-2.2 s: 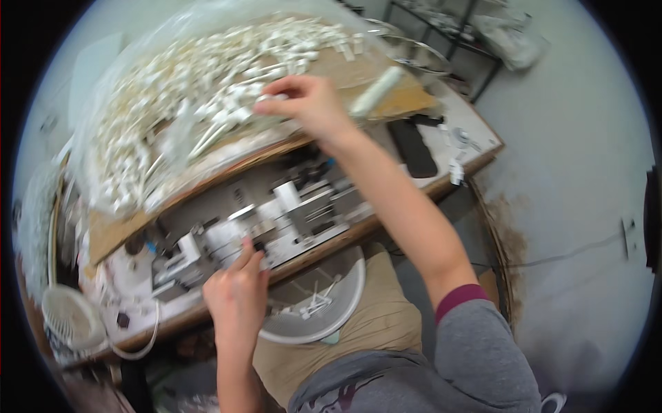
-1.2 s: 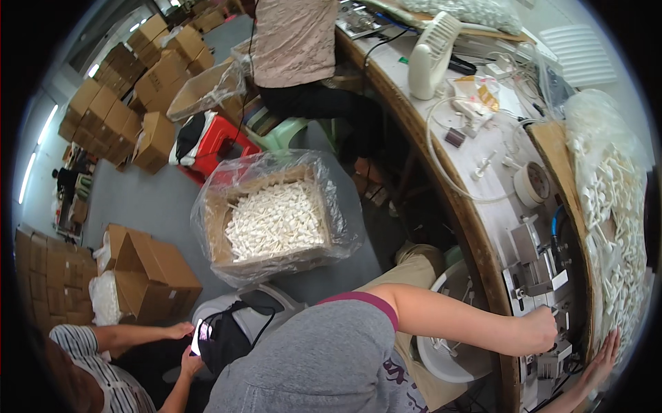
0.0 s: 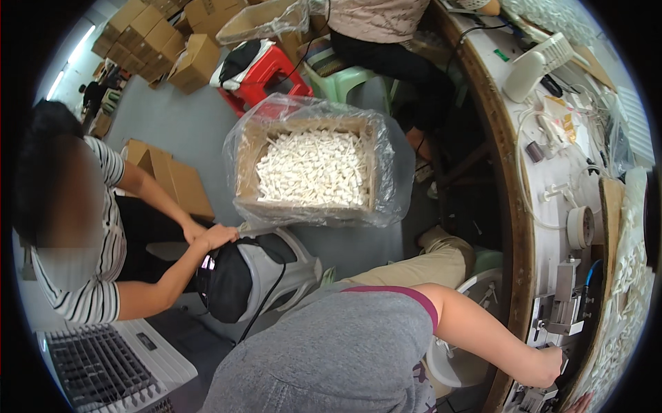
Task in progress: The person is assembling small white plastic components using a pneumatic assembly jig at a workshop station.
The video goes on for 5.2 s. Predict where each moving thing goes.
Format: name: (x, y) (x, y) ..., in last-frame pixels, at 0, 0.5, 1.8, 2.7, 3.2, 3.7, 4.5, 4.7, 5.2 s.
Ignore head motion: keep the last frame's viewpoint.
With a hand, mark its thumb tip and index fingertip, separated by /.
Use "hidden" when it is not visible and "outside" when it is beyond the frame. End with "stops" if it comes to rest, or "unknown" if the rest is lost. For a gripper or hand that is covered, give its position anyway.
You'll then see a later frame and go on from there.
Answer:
white plastic stemmed part: hidden hidden (574, 402) (538, 365) (547, 352) hidden hidden hidden hidden
white plastic stemmed part: hidden hidden (591, 387) (584, 338) (564, 354) (548, 354) (558, 372) hidden hidden
white plastic stemmed part: hidden hidden hidden hidden hidden hidden hidden (570, 378) (548, 370)
bunch of white plastic stemmed parts: hidden hidden hidden (602, 379) (602, 379) (600, 366) (592, 398) (571, 397) (543, 410)
left hand: (529, 379)/(533, 375) (540, 384)/(543, 380) (522, 359)/(527, 359) (575, 338)/(586, 335) (536, 369)/(565, 359) (519, 362)/(534, 362) (547, 378)/(571, 375) (543, 379)/(565, 381) (522, 373)/(541, 373)

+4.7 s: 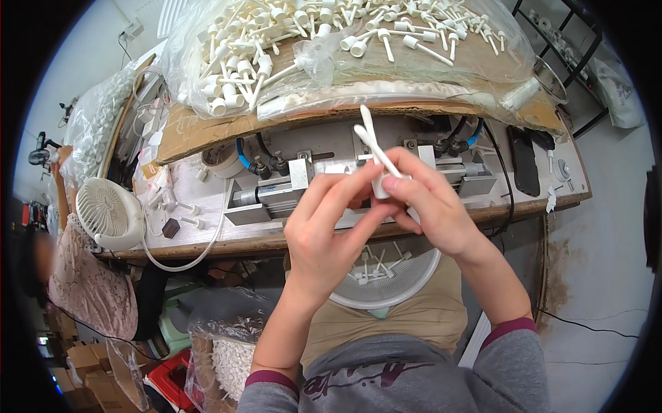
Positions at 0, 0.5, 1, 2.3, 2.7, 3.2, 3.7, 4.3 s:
white plastic stemmed part: (374, 155) (361, 208) (360, 181) (362, 189) hidden hidden hidden hidden
bunch of white plastic stemmed parts: (389, 165) (430, 196) (441, 206) (419, 219) (427, 211) (427, 222) (362, 198) (360, 175)
white plastic stemmed part: hidden hidden hidden (401, 203) (364, 205) (361, 180) hidden hidden
left hand: (378, 207)/(375, 168) (368, 246)/(363, 221) (367, 229)/(366, 208) (379, 240)/(382, 213) (377, 242)/(371, 221) (371, 233)/(368, 208) (370, 241)/(362, 217) (370, 229)/(367, 210)
right hand: (383, 178)/(364, 176) (428, 198)/(411, 200) (449, 204)/(432, 212) (396, 234)/(408, 185) (426, 209)/(416, 195) (430, 218)/(417, 213) outside outside

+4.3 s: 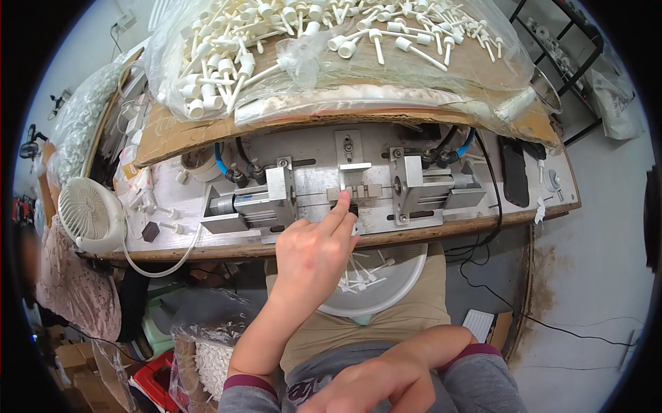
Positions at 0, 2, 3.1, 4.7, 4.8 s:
pair of white plastic stemmed parts: hidden hidden (361, 59) (468, 124) (468, 151)
left hand: (352, 240)/(349, 221) (360, 294)/(356, 293) (337, 313)/(341, 292) (357, 256)/(350, 234) (355, 258)/(354, 237)
right hand: outside outside (379, 50)/(364, 45) (439, 112)/(432, 94) (432, 130)/(429, 114)

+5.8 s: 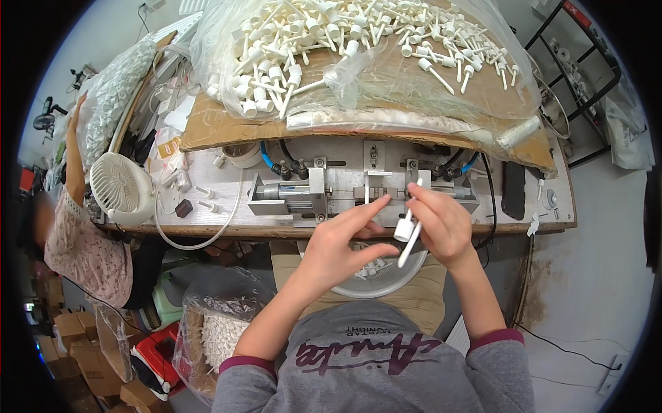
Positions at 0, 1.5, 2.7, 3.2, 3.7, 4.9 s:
pair of white plastic stemmed parts: (409, 233) (388, 211) hidden hidden hidden hidden
white plastic stemmed part: hidden hidden (361, 210) (367, 187) hidden hidden
bunch of white plastic stemmed parts: hidden hidden (413, 59) (431, 67) (427, 180) (400, 250)
white plastic stemmed part: hidden hidden hidden hidden (393, 199) (368, 200)
left hand: (386, 244)/(388, 214) (414, 121)/(416, 100) (362, 241)/(364, 222) (366, 232)/(369, 216) (381, 214)/(374, 168) (384, 243)/(386, 217)
right hand: (412, 215)/(414, 200) (391, 239)/(393, 221) (440, 72)/(411, 52) (426, 78)/(428, 72) (421, 183)/(415, 193) (394, 216)/(395, 203)

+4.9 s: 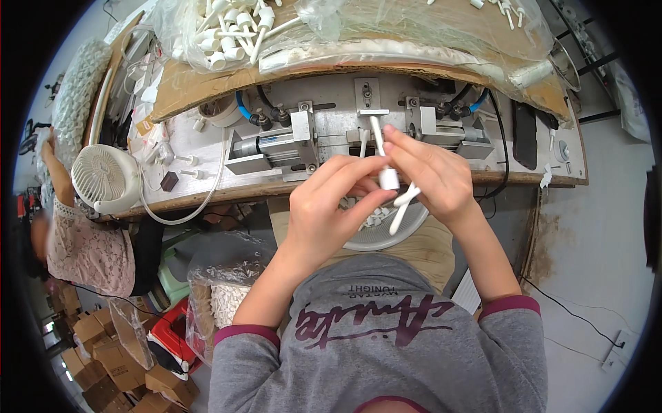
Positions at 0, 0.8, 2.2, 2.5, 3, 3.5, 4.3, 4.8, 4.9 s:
bunch of white plastic stemmed parts: (404, 202) (409, 170) (341, 170) (312, 199) (372, 154) (368, 139) (359, 131) (405, 201) hidden
white plastic stemmed part: (383, 155) (361, 140) hidden hidden hidden hidden hidden hidden hidden
bunch of white plastic stemmed parts: hidden hidden hidden hidden (431, 48) (429, 41) (437, 46) (482, 21) (417, 63)
left hand: (385, 194)/(385, 163) (393, 202)/(400, 176) (343, 210)/(345, 189) (321, 229)/(318, 211) (374, 191)/(376, 169) (368, 184)/(370, 165) (362, 178)/(364, 162) (426, 171)/(414, 143) (390, 95)/(406, 88)
right hand: (395, 162)/(395, 146) (404, 152)/(392, 177) outside outside (381, 9)/outside (428, 34)/(430, 14) (434, 49)/(441, 39) (461, 16)/(471, 2) (409, 81)/(417, 49)

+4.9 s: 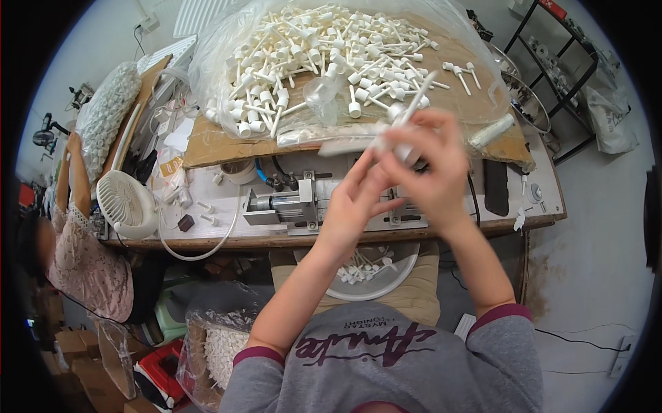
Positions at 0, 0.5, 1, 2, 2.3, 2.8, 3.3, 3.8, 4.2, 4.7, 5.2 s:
bunch of white plastic stemmed parts: (398, 139) (368, 219) (317, 238) (339, 281) (301, 254) (321, 237) (313, 247) (327, 252) (339, 245) (315, 245) (342, 224)
white plastic stemmed part: hidden (366, 207) (371, 221) hidden hidden hidden hidden hidden hidden hidden hidden
white plastic stemmed part: hidden hidden hidden (356, 223) (364, 215) (357, 215) (358, 200) (357, 210) hidden hidden hidden
white plastic stemmed part: hidden hidden hidden hidden hidden hidden hidden hidden (340, 242) (357, 210) hidden
left hand: (373, 168)/(387, 162) (365, 214)/(379, 204) (319, 220)/(325, 200) (351, 251)/(362, 233) (326, 234)/(317, 216) (306, 220)/(320, 219) (301, 236)/(319, 238) (316, 240)/(340, 247) (331, 232)/(356, 236) (308, 233)/(338, 227) (327, 226)/(346, 212)
right hand: (388, 156)/(393, 133) (375, 240)/(369, 218) (363, 247)/(375, 230) (360, 259)/(360, 236) (369, 243)/(373, 229) (367, 230)/(368, 227) (369, 227)/(362, 219) (362, 235)/(360, 222) (351, 276)/(345, 261) (370, 236)/(365, 224) (369, 226)/(359, 202)

